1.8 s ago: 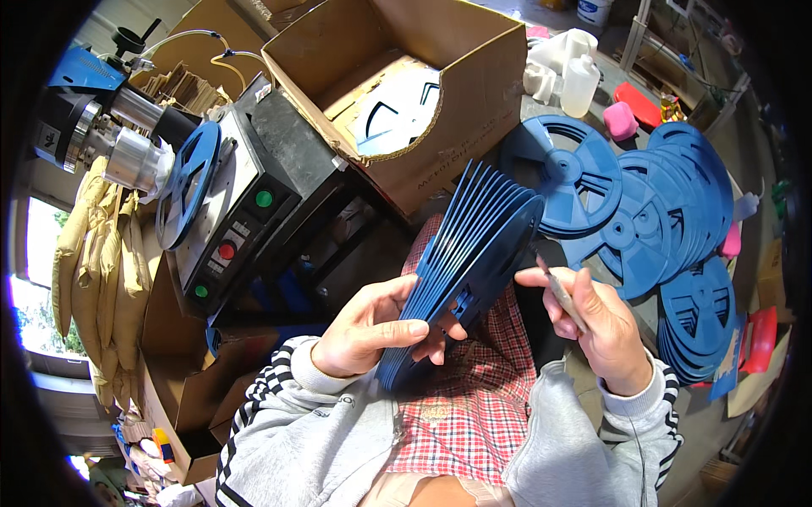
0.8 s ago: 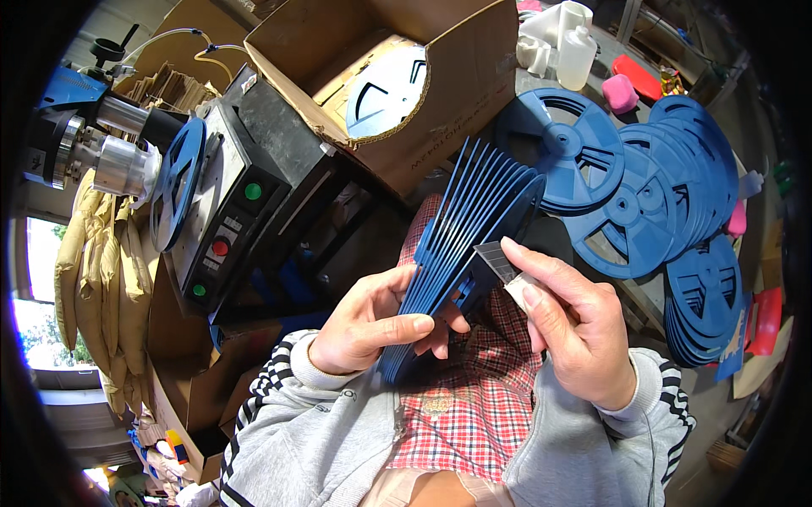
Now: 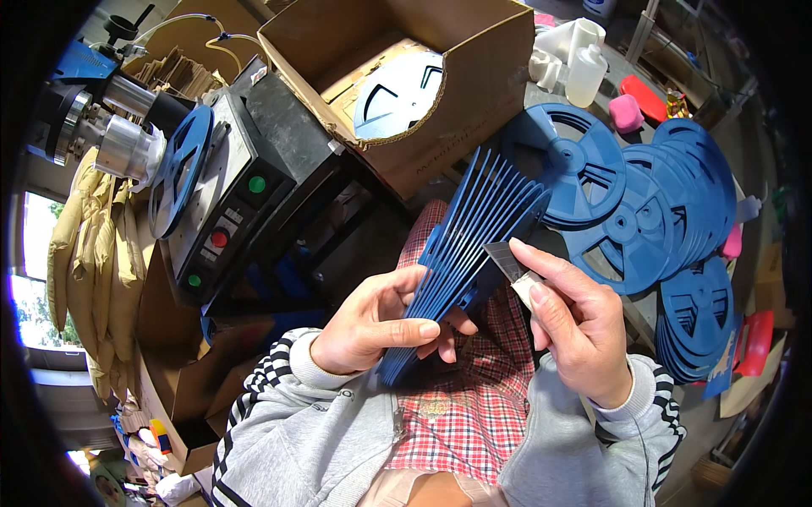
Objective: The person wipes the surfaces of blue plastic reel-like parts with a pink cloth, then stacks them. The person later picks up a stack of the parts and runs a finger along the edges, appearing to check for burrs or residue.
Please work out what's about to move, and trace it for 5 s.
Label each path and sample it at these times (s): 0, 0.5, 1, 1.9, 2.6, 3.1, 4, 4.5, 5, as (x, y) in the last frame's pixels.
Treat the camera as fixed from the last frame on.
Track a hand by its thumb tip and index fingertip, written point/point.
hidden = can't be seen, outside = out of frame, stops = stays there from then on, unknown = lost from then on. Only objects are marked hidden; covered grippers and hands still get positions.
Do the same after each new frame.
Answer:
scraper knife with wrapped handle: (525, 285) (515, 295) (502, 308) (489, 324) (508, 287) (502, 295) (506, 290) (489, 314) (478, 337)
right hand: (532, 290)/(516, 244) (525, 298)/(505, 252) (517, 310)/(493, 263) (499, 333)/(479, 285) (519, 294)/(497, 248) (516, 298)/(491, 253) (517, 296)/(494, 248) (508, 314)/(481, 269) (487, 343)/(470, 289)

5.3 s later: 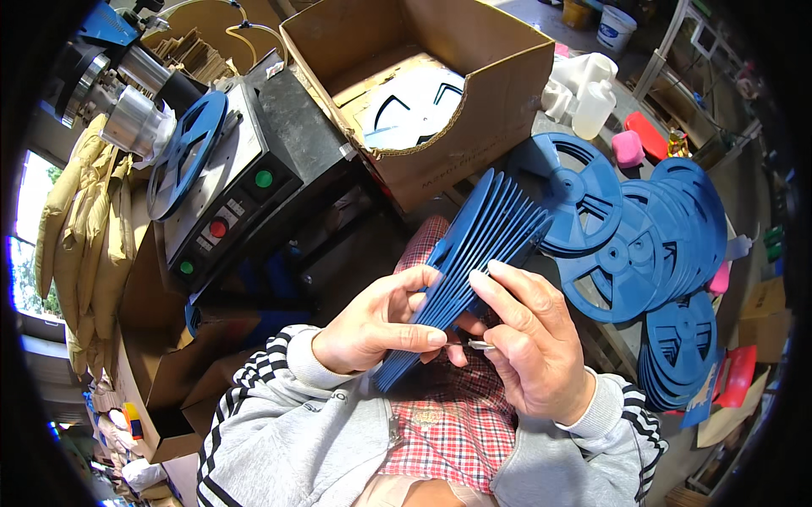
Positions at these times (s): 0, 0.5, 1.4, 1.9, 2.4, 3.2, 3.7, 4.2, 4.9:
scraper knife with wrapped handle: (480, 345) (486, 342) (508, 310) (507, 306) (501, 305) (505, 290) (505, 287) (481, 318) (479, 336)
left hand: (443, 335)/(459, 287) (439, 324)/(455, 297) (441, 321)/(456, 301) (444, 324)/(453, 304) (441, 326)/(452, 306) (438, 327)/(450, 299) (439, 329)/(448, 300) (439, 327)/(448, 302) (440, 346)/(467, 298)
right hand: (477, 347)/(492, 332) (483, 345)/(502, 331) (515, 315)/(501, 274) (514, 314)/(500, 271) (512, 310)/(495, 266) (516, 293)/(499, 251) (515, 290)/(497, 247) (497, 316)/(474, 277) (472, 342)/(499, 331)

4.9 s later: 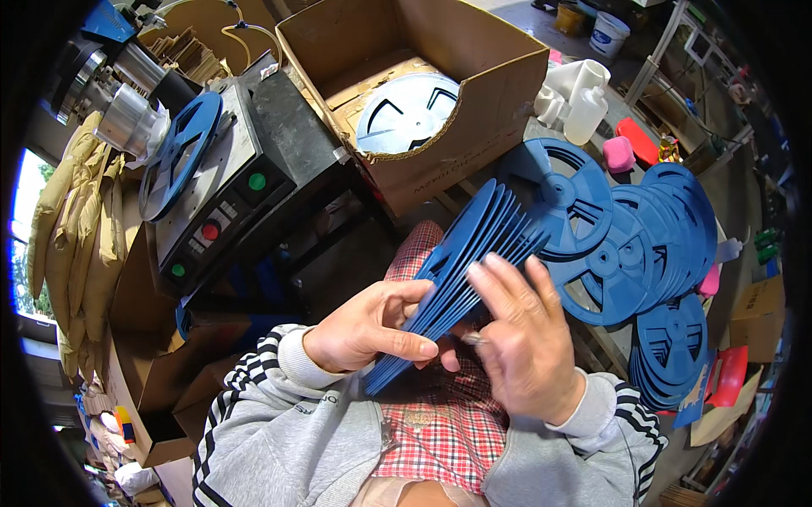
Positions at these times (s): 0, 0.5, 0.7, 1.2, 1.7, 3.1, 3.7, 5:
scraper knife with wrapped handle: (473, 338) (551, 288) (533, 307) (536, 311) (535, 312) (527, 313) (503, 342) (491, 345)
left hand: (436, 349)/(461, 302) (438, 360)/(467, 307) (437, 354)/(465, 304) (440, 358)/(464, 307) (444, 364)/(467, 306) (446, 364)/(467, 309) unknown
right hand: (467, 344)/(493, 334) (557, 287)/(558, 279) (543, 306)/(531, 280) (540, 320)/(526, 278) (544, 316)/(530, 274) (534, 323)/(518, 282) (518, 341)/(492, 305) (503, 343)/(483, 302)

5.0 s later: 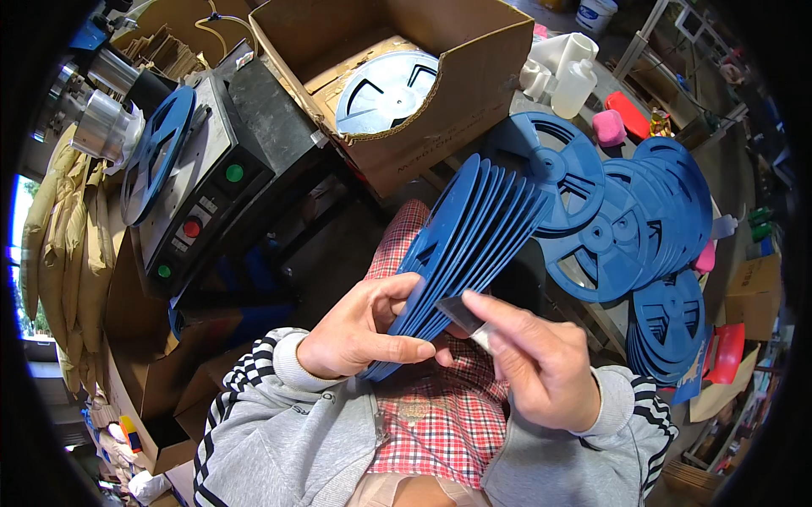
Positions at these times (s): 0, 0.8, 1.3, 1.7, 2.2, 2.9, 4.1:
scraper knife with wrapped handle: (482, 335) (529, 286) (525, 288) (489, 335) (461, 375) (494, 328) (494, 299)
left hand: (432, 352)/(455, 298) (431, 356)/(455, 297) (430, 357)/(454, 297) (434, 353)/(456, 294) (431, 347)/(454, 293) (434, 357)/(460, 306) (431, 327)/(442, 283)
right hand: (495, 332)/(472, 289) (538, 285)/(519, 243) (534, 290)/(516, 247) (506, 332)/(480, 290) (461, 374)/(482, 368) (496, 318)/(506, 315) (502, 298)/(481, 257)

